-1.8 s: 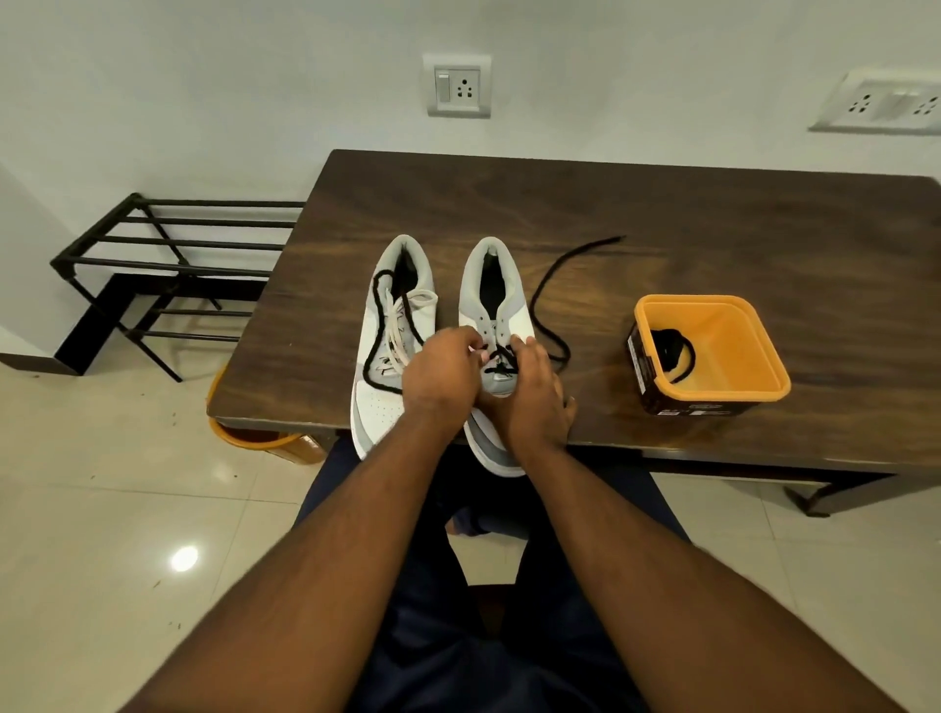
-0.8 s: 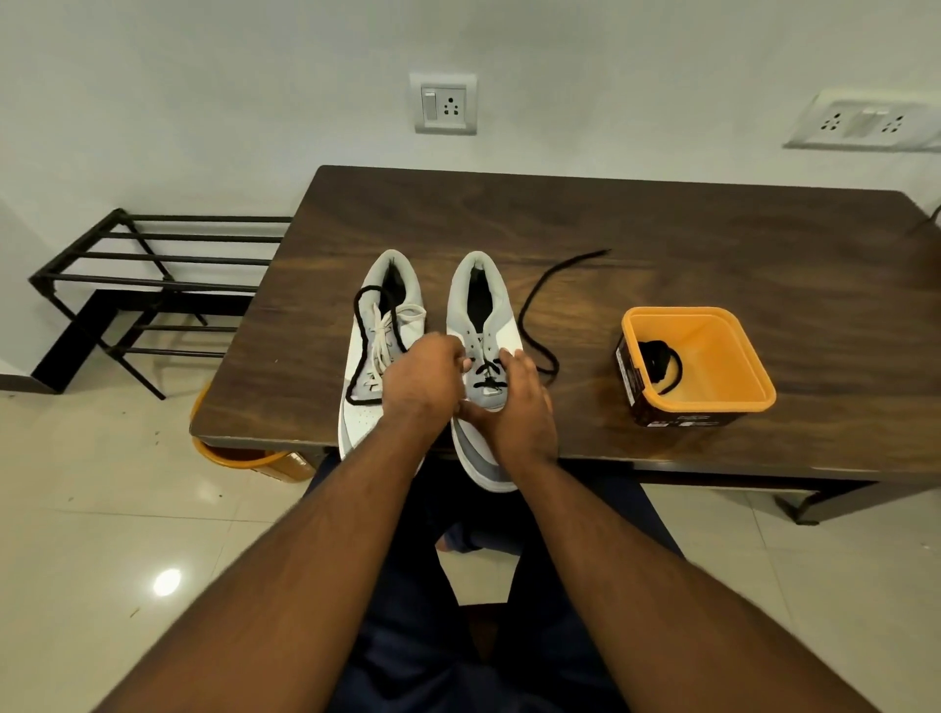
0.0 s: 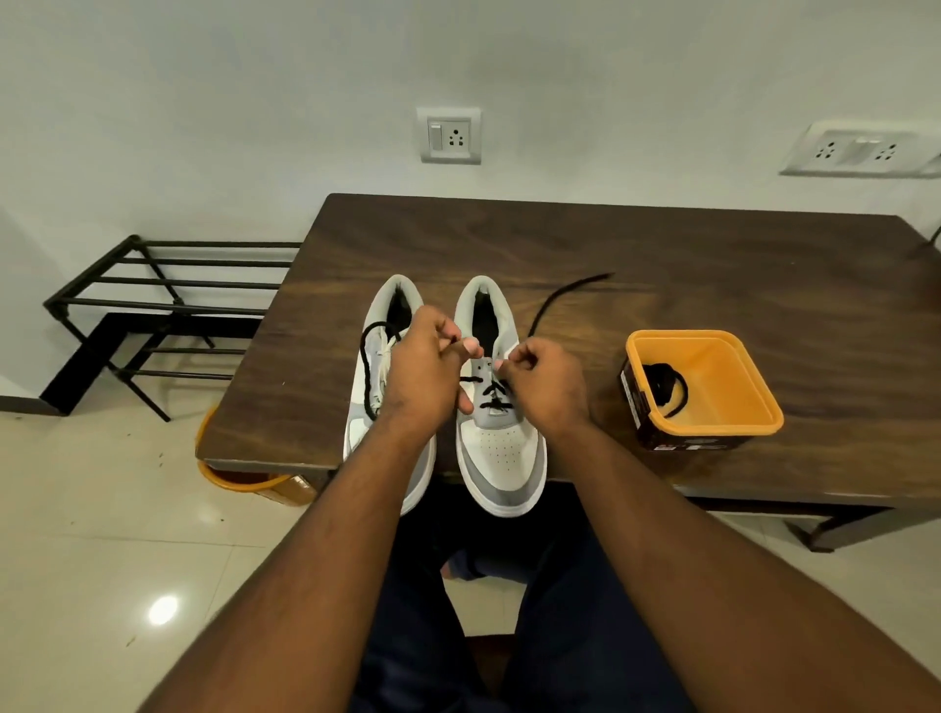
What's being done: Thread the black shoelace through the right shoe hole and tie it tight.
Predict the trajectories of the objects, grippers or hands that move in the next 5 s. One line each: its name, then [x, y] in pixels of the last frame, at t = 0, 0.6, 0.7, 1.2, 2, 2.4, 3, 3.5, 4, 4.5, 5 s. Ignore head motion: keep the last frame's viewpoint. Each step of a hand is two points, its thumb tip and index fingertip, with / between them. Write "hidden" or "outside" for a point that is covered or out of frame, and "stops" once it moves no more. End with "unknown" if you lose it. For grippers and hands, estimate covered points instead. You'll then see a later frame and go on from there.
black shoelace: [497, 387] [490, 398] [495, 390] [504, 390] [516, 389] [527, 340] [514, 360] [520, 355] [524, 340] [504, 375] [527, 351]
left hand: [464, 340]/[456, 335] [471, 349]/[475, 315] [484, 348]/[496, 337] [489, 352]/[488, 363] [497, 372]/[501, 315] [500, 370]/[488, 334] [498, 370]/[486, 344] [499, 373]/[484, 346] [495, 377]/[479, 363] [494, 380]/[479, 349] [495, 379]/[478, 358]
right hand: [498, 359]/[509, 366] [484, 358]/[498, 374] [494, 359]/[499, 382] [507, 371]/[498, 375] [518, 359]/[513, 366] [615, 228]/[596, 227] [517, 351]/[513, 356] [530, 348]/[518, 331] [581, 265]/[573, 263] [508, 377]/[502, 374] [556, 327]/[552, 327]

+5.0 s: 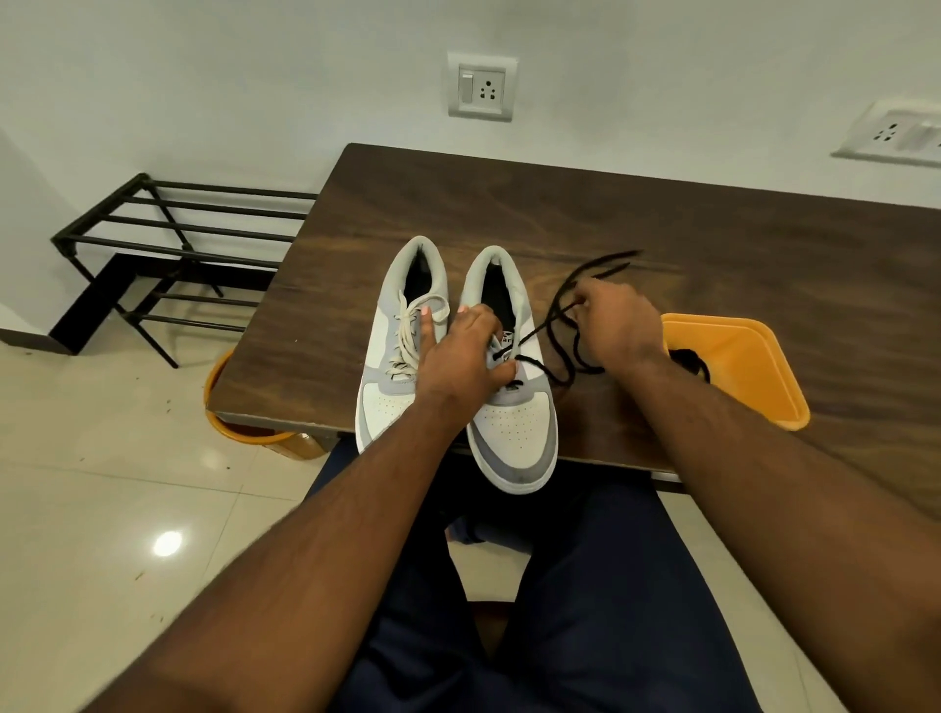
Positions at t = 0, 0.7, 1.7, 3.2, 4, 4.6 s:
black shoelace: [550, 326] [515, 391] [528, 353] [507, 365] stops
left hand: [516, 353]/[500, 330] [486, 372]/[535, 397] [475, 368]/[477, 373] [487, 362]/[482, 314] [483, 352]/[483, 338] [465, 338]/[475, 340]
right hand: [582, 303]/[578, 302] [526, 365]/[516, 348] [574, 343]/[567, 335] [497, 338]/[489, 344] [513, 332]/[499, 344] [505, 334]/[490, 326]

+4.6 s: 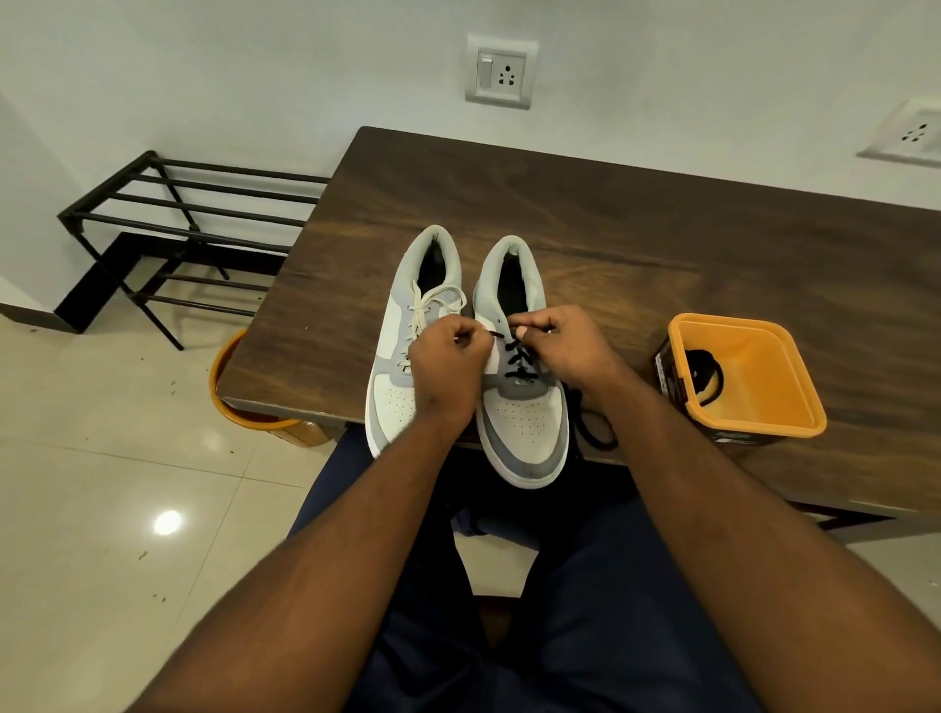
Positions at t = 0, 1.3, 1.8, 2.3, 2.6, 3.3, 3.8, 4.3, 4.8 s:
black shoelace: [519, 354] [521, 346] [523, 346] [521, 342] [520, 344] [525, 340] [538, 345] [528, 352] [523, 349]
left hand: [479, 332]/[489, 335] [500, 336]/[503, 338] [494, 330]/[484, 351] [463, 326]/[474, 336] [460, 318]/[467, 326] [489, 322]/[491, 350] [530, 331]/[535, 337] [484, 296]/[495, 293] [533, 319]/[536, 317]
right hand: [519, 329]/[504, 320] [541, 348]/[520, 340] [541, 357]/[528, 321] [558, 334]/[551, 338] [562, 330]/[554, 331] [552, 337]/[542, 316] [551, 342]/[545, 336] [546, 323]/[547, 317] [543, 298]/[544, 307]

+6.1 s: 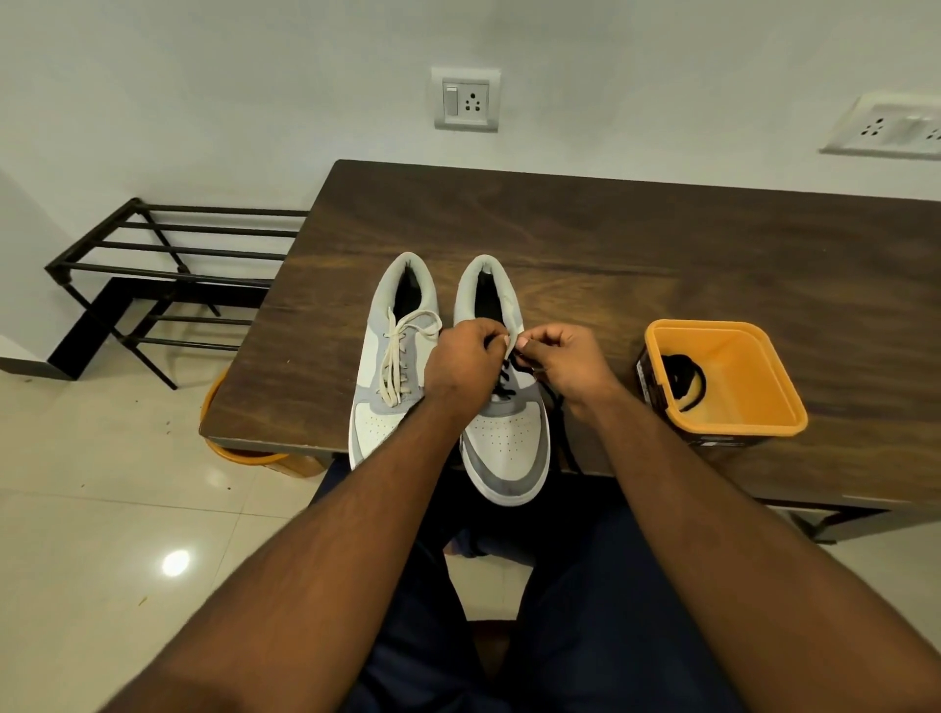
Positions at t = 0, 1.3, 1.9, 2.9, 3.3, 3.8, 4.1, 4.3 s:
black shoelace: [509, 372] [505, 368] [522, 344] [518, 346] [515, 349] [511, 353] [517, 344] [532, 346]
left hand: [502, 333]/[512, 337] [493, 339]/[485, 318] [494, 345]/[480, 317] [505, 369]/[472, 312] [506, 368]/[472, 312] [506, 371]/[467, 312] [506, 366]/[467, 310] [507, 361]/[472, 312]
right hand: [519, 344]/[511, 345] [516, 342]/[509, 343] [555, 304]/[544, 283] [548, 319]/[547, 272] [541, 303]/[538, 303] [517, 339]/[516, 338] [534, 317]/[533, 278] [530, 380]/[551, 354]

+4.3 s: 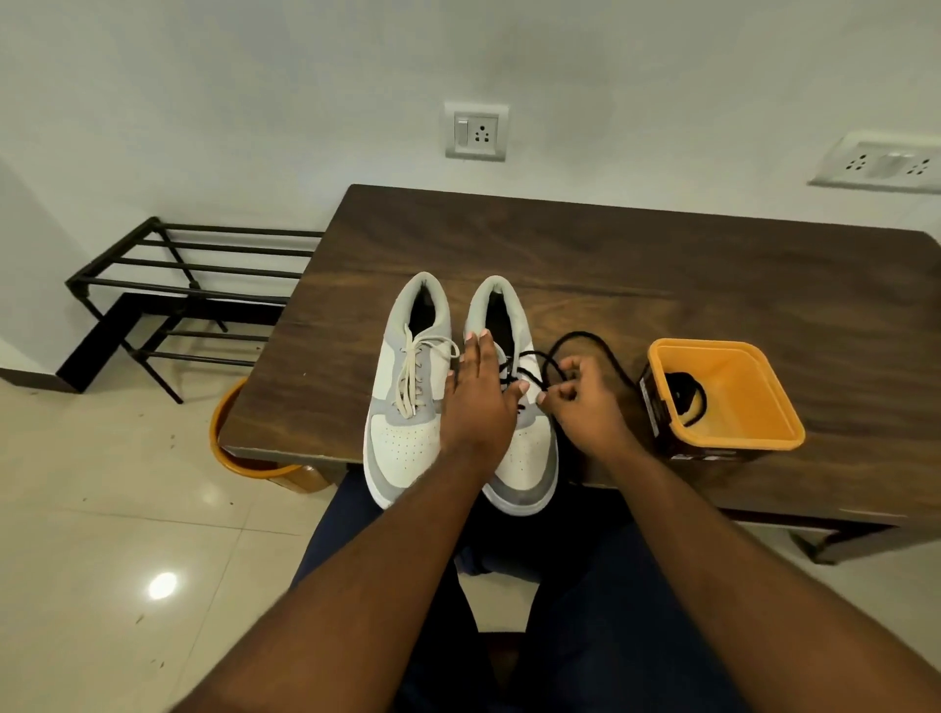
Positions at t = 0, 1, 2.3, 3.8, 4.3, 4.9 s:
black shoelace: [541, 362] [539, 381] [524, 370] [506, 375] [505, 365] [506, 365]
left hand: [518, 376]/[485, 329] [491, 412]/[493, 423] [495, 363]/[494, 344] [486, 353]/[489, 355] [334, 315]/[324, 301] [440, 336]/[453, 332]
right hand: [539, 395]/[559, 370] [577, 368]/[569, 357] [504, 401]/[497, 382] [508, 356]/[487, 365] [528, 369]/[506, 337] [527, 352]/[528, 360]

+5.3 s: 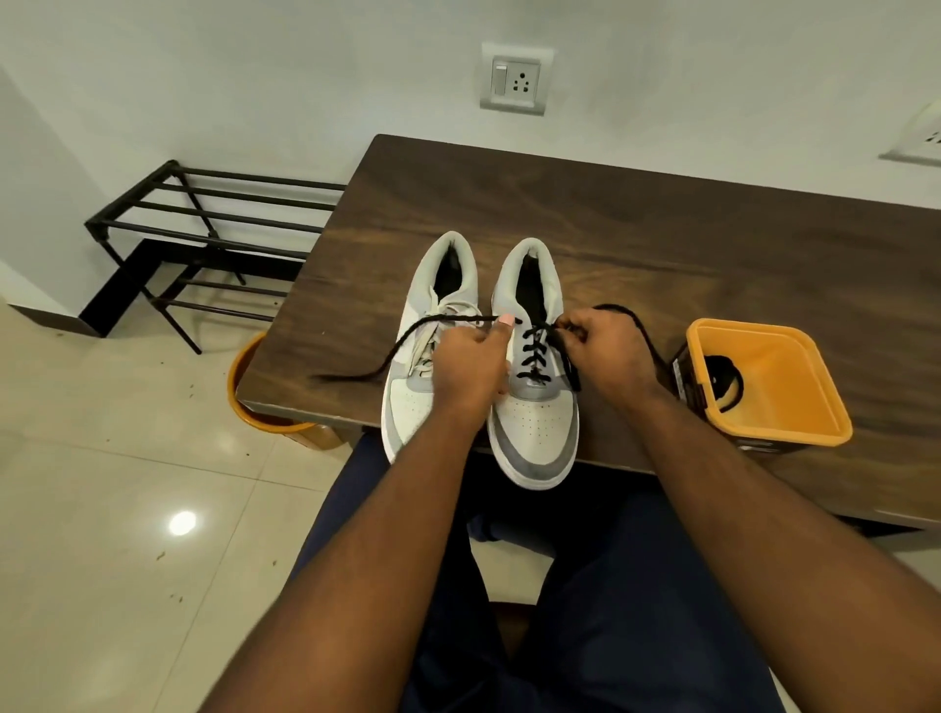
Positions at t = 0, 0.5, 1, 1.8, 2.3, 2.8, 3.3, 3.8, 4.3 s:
black shoelace: [532, 332] [534, 334] [537, 333] [547, 334] [552, 320] [545, 309] [554, 313] [551, 306] [546, 336]
left hand: [502, 313]/[497, 354] [349, 266]/[362, 278] [514, 307]/[516, 330] [527, 254]/[545, 263] [559, 309]/[564, 317] [519, 310]/[527, 307] [554, 318]/[545, 323] [518, 323]/[490, 366] [500, 330]/[488, 319]
right hand: [556, 327]/[555, 328] [567, 325]/[562, 333] [558, 309]/[560, 335] [584, 269]/[579, 255] [559, 284]/[536, 279] [561, 278]/[588, 312] [567, 303]/[569, 323] [609, 255]/[622, 268] [597, 291]/[587, 277]

